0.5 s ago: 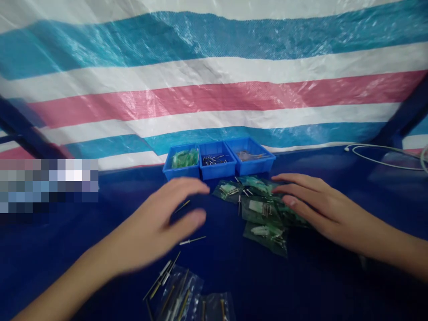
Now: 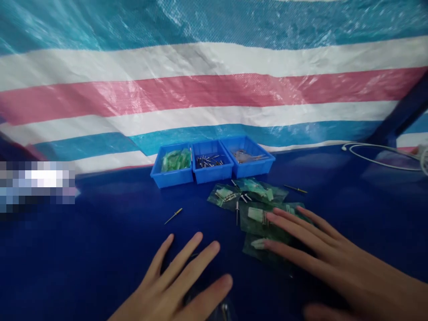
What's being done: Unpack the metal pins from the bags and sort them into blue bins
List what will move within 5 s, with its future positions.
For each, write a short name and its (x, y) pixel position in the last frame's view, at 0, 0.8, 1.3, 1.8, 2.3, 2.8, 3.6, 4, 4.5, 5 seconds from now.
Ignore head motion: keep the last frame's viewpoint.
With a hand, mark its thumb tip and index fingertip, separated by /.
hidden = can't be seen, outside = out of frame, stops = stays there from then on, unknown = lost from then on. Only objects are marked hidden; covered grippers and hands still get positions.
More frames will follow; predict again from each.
small clear bag of brass pins: (223, 310) (222, 241) (228, 230) (235, 217) (239, 214) (240, 217) (240, 218) (240, 224) (240, 237) (240, 237)
clear zip bag of metal pins: (191, 295) hidden hidden hidden hidden hidden hidden hidden (176, 245) (176, 245)
bag of pins with bright green pieces: (293, 212) (309, 212) (303, 217) stops
silver rivet pin: (204, 234) (226, 206) hidden hidden hidden hidden hidden hidden hidden hidden
left hand: outside/(226, 290) (231, 250)/(234, 233) (247, 216)/(245, 220) (236, 223)/(237, 221) (241, 228)/(236, 232) (238, 225)/(234, 231) (238, 227)/(237, 232) (232, 220)/(236, 214) (241, 231)/(241, 223) (241, 231)/(243, 228)
right hand: (306, 310)/(267, 252) (258, 233)/(241, 231) (239, 238)/(232, 223) (238, 225)/(241, 237) (238, 225)/(252, 251) (238, 233)/(240, 244) (239, 226)/(253, 256) (241, 228)/(251, 261) (237, 234)/(251, 263) (238, 233)/(252, 263)

